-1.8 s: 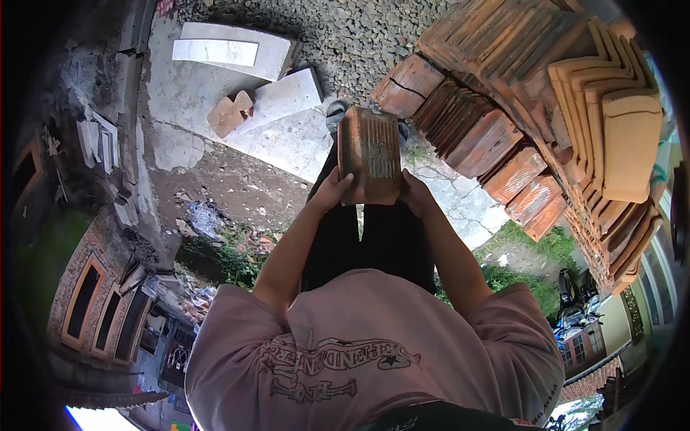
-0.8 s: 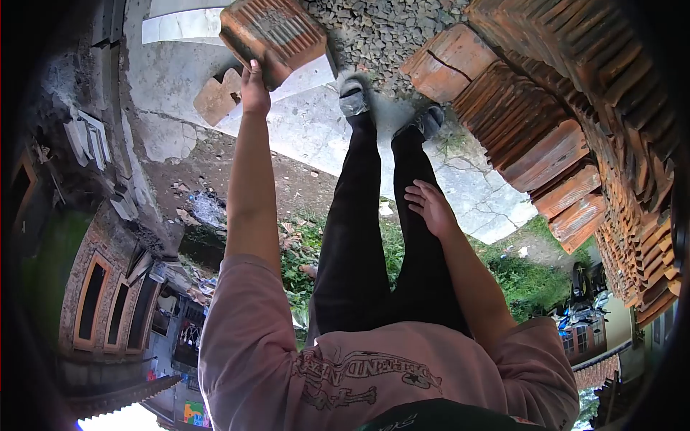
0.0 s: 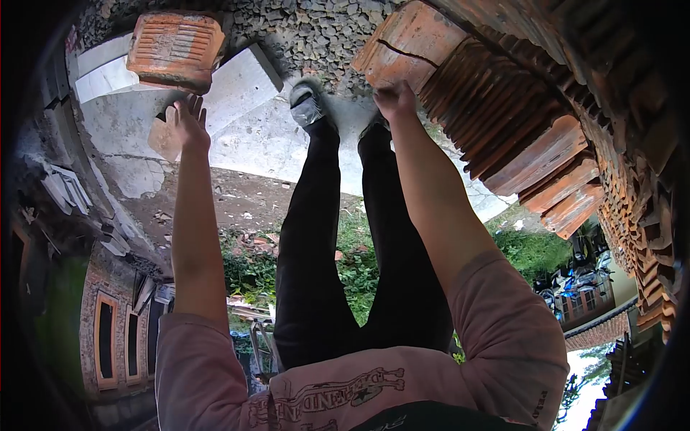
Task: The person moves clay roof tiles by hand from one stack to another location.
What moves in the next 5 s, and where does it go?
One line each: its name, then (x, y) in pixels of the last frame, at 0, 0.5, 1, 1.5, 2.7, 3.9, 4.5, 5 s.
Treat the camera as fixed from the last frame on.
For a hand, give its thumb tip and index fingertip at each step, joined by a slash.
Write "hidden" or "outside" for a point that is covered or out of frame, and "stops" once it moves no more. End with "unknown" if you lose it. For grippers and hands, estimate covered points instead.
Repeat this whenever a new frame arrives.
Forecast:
broken clay tile half, dark-edged: (391, 67) (392, 79) (344, 110) (328, 113) (273, 133) (224, 119) stops
broken clay tile half, pale orange: (424, 33) (424, 33) (424, 33) (424, 30) (289, 104) (231, 99) stops
orange clay roof tile with diagonal ribs: hidden hidden (395, 54) (395, 54) (395, 54) (395, 54) (395, 54) (411, 55)
left hand: (175, 102)/(184, 96) (325, 130)/(324, 124) (331, 138)/(329, 131) (316, 138)/(316, 133) (281, 139)/(279, 131) (258, 177)/(261, 171) (301, 130)/(295, 121) (341, 119)/(334, 108)
right hand: (403, 81)/(387, 82) (401, 100)/(396, 99) (383, 111)/(375, 108) (431, 48)/(418, 48) (293, 110)/(299, 115) (229, 107)/(240, 99) (337, 94)/(341, 93) (403, 80)/(395, 73)

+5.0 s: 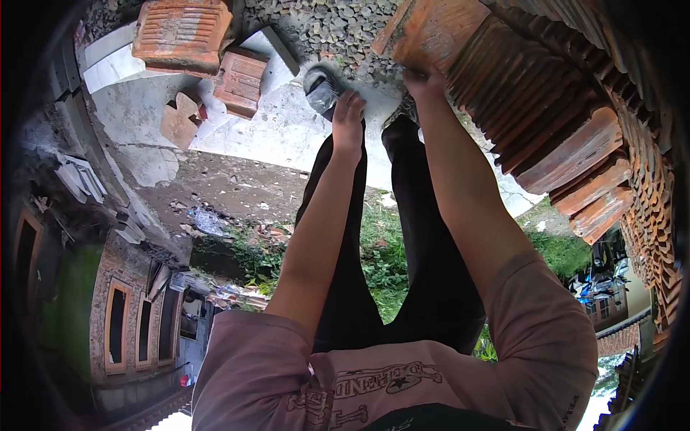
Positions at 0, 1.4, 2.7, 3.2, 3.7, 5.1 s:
orange clay roof tile with diagonal ribs: (437, 34) (379, 141) (316, 193) (161, 202) (188, 206) (129, 63)
left hand: (360, 101)/(353, 91) (354, 153)/(362, 137) (325, 194)/(334, 169) (232, 185)/(250, 166) (246, 193)/(264, 180) (160, 76)/(164, 83)
right hand: (428, 64)/(419, 57) (457, 128)/(436, 137) (419, 153)/(416, 149) (293, 154)/(301, 129) (284, 163)/(290, 149) (188, 16)/outside

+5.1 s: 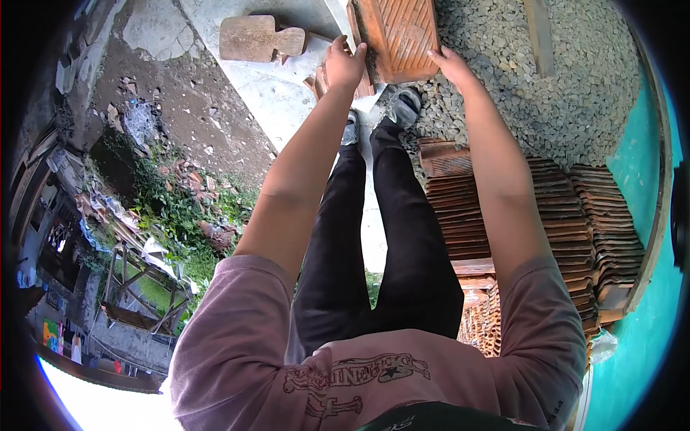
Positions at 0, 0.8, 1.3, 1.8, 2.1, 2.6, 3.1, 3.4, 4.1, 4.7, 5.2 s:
ribbed clay roof tile with white stains: (397, 79) (396, 67) (377, 213) (222, 409) outside outside outside (196, 418) (93, 324) (58, 293) hidden
orange clay roof tile with diagonal ribs: (399, 30) (399, 55) (379, 221) outside outside outside outside (209, 418) (91, 328) (55, 294) hidden
left hand: (364, 43)/(345, 38) (353, 61)/(364, 64) (317, 252)/(347, 236) (212, 430)/(210, 399) outside outside (225, 428)/(202, 430) (212, 415)/(192, 419) (107, 348)/(99, 331) (70, 314)/(68, 295) (35, 267)/(34, 247)
right hand: (424, 50)/(433, 48) (428, 62)/(431, 62) (428, 241)/(426, 213) outside/(287, 407) outside outside outside/(194, 425) (205, 414)/(179, 403) (101, 334)/(93, 302) (56, 300)/(54, 276) unknown

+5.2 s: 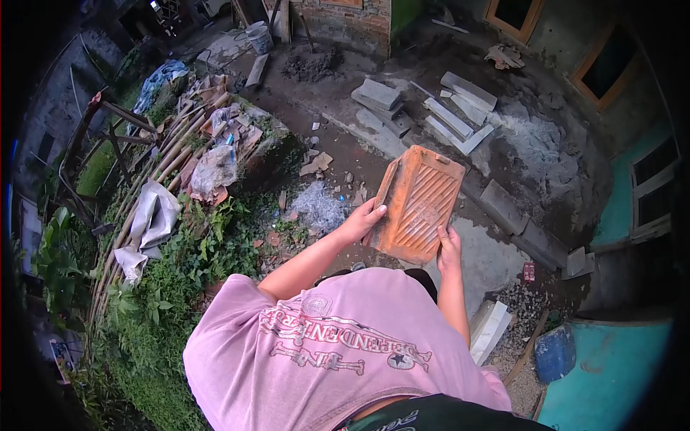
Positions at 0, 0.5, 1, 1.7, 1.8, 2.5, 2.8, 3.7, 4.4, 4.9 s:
ribbed clay roof tile with white stains: (413, 205) (414, 129) (410, 98) (390, 58) (381, 51) (337, 40) (320, 33) (286, 20) (256, 20) (245, 15)
orange clay roof tile with diagonal ribs: (420, 205) (421, 129) (416, 96) (394, 57) (385, 50) (340, 39) (323, 32) (287, 19) (257, 18) (247, 14)
left hand: (386, 207)/(390, 202) (396, 131)/(395, 129) (399, 100)/(397, 105) (374, 59)/(374, 63) (366, 50)/(366, 54) (322, 43)/(323, 47) (309, 34)/(309, 38) (279, 23)/(279, 28) (250, 22)/(249, 27) (241, 17)/(239, 22)
right hand: (441, 226)/(437, 219) (442, 140)/(436, 141) (437, 102)/(430, 106) (413, 61)/(408, 64) (403, 55)/(399, 59) (356, 38)/(355, 43) (337, 31)/(334, 36) (299, 13)/(298, 18) (268, 13)/(267, 18) (258, 9)/(256, 13)

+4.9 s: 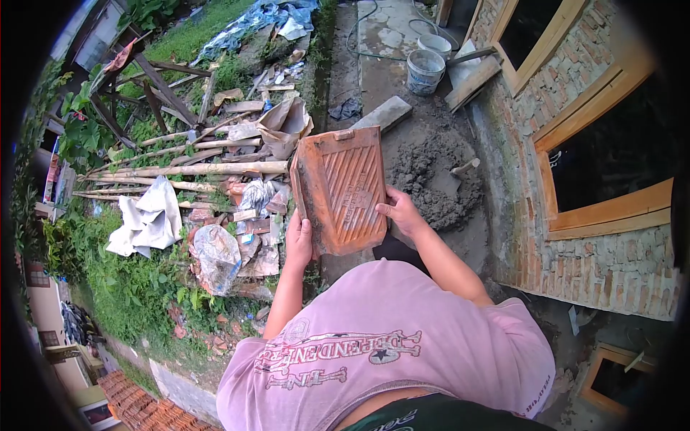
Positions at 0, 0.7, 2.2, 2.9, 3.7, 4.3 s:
ribbed clay roof tile with white stains: (336, 194) (344, 90) (390, 2) outside outside outside
orange clay roof tile with diagonal ribs: (343, 191) (349, 88) (394, 2) outside outside outside
left hand: (307, 218)/(307, 202) (321, 102)/(319, 99) outside/(376, 2) outside outside outside
right hand: (376, 207)/(373, 189) (379, 104)/(374, 93) (407, 9)/(405, 13) outside outside outside

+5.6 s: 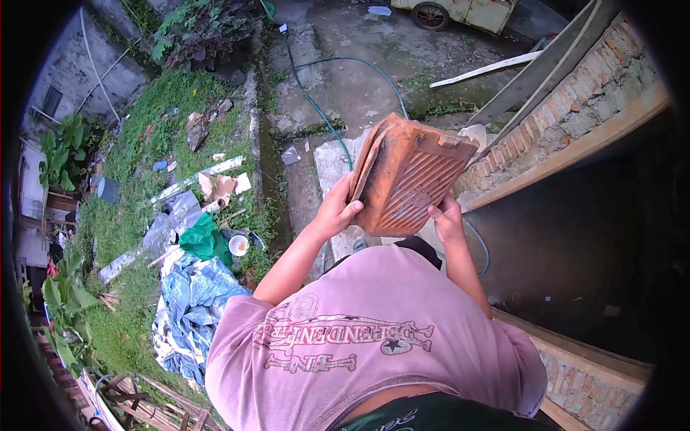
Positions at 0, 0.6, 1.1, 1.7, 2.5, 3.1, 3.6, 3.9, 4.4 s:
ribbed clay roof tile with white stains: (401, 172) (369, 86) (370, 36) (378, 22) outside outside outside outside outside
orange clay roof tile with diagonal ribs: (412, 179) (376, 89) (376, 38) (384, 24) outside outside outside outside outside
left hand: (365, 204)/(360, 172) (346, 98)/(335, 90) (354, 41)/(344, 42) (363, 21)/(354, 20) outside outside outside outside outside
right hand: (430, 207)/(433, 182) (394, 103)/(392, 93) (395, 48)/(391, 45) (394, 34)/(394, 35) (390, 4)/(392, 7) outside outside outside outside

